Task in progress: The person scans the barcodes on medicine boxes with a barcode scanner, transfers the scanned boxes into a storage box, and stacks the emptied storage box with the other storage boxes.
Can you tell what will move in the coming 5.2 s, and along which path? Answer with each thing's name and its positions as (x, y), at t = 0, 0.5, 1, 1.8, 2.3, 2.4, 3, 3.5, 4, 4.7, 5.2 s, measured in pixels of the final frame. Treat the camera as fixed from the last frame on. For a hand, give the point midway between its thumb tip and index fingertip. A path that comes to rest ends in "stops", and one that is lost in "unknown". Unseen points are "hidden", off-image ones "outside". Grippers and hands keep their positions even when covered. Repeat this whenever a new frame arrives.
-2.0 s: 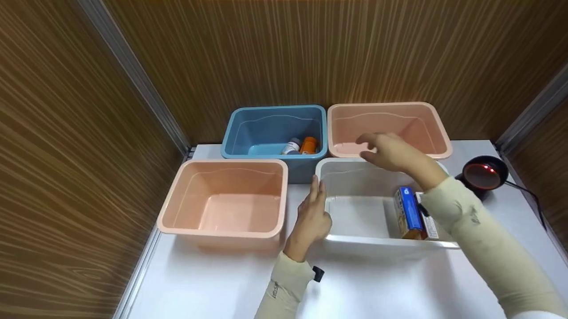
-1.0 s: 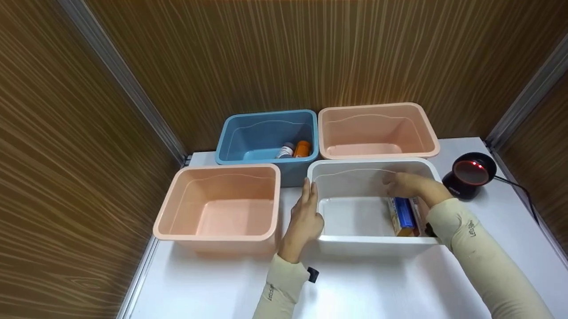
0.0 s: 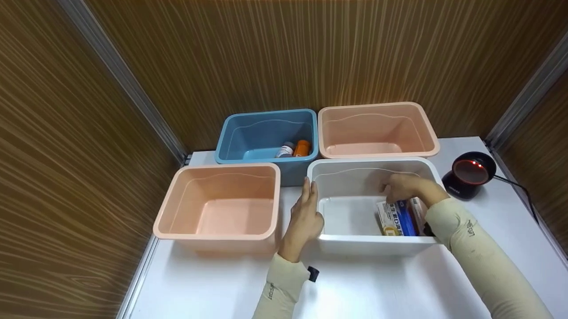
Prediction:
blue, white and yellow vitamin D box: (395, 218) (388, 215) (388, 179) (420, 157) (425, 152) (429, 151) (446, 158) (457, 157) (458, 167) (490, 183) (476, 201)
right hand: (389, 197) (385, 197) (395, 160) (434, 139) (439, 143) (442, 141) (453, 146) (461, 156) (471, 163) (506, 174) (490, 191)

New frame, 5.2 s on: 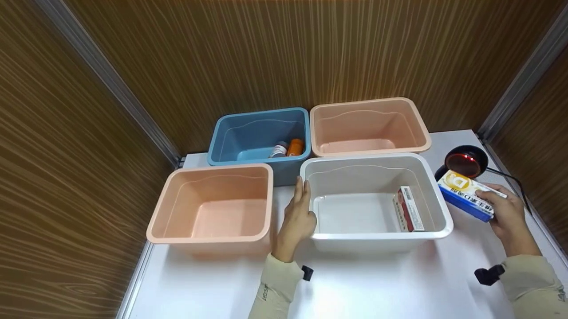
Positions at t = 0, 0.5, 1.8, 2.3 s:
blue, white and yellow vitamin D box: (468, 195) hidden (418, 107) (399, 109)

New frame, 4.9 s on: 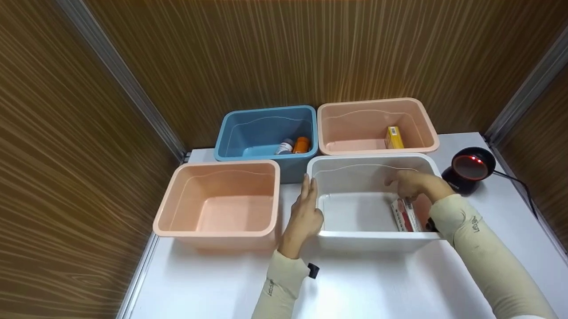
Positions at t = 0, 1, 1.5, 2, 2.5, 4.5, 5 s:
red and white medicine box: (405, 214) (394, 217) (385, 187) (379, 167) (430, 159) (482, 189) (478, 193)
right hand: (397, 189) (394, 208) (398, 174) (398, 158) (443, 132) (495, 172) (493, 188)

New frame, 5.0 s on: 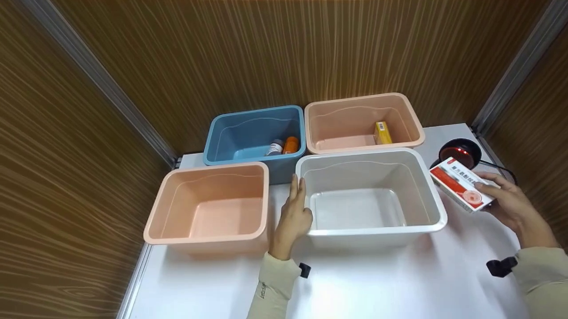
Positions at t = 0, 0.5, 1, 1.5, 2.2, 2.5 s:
red and white medicine box: (462, 184) (460, 198) (465, 182) (472, 159) (402, 111) (384, 109)
right hand: (478, 178) (471, 186) (481, 170) (489, 153) (414, 104) (394, 101)

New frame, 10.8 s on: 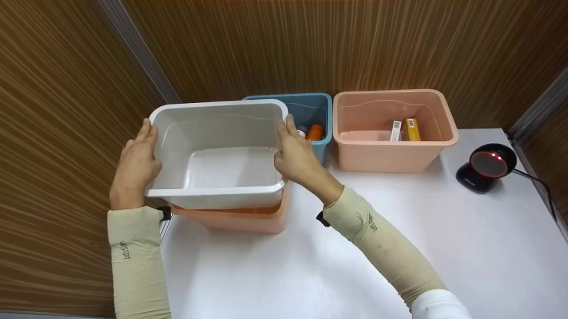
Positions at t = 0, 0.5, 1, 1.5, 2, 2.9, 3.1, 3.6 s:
white plastic storage box: hidden (224, 163) (237, 177) (240, 183) (241, 185) (245, 184) stops
pink plastic storage box: (233, 217) (233, 217) (233, 217) (233, 217) (233, 217) (245, 226) (248, 222) (252, 220)

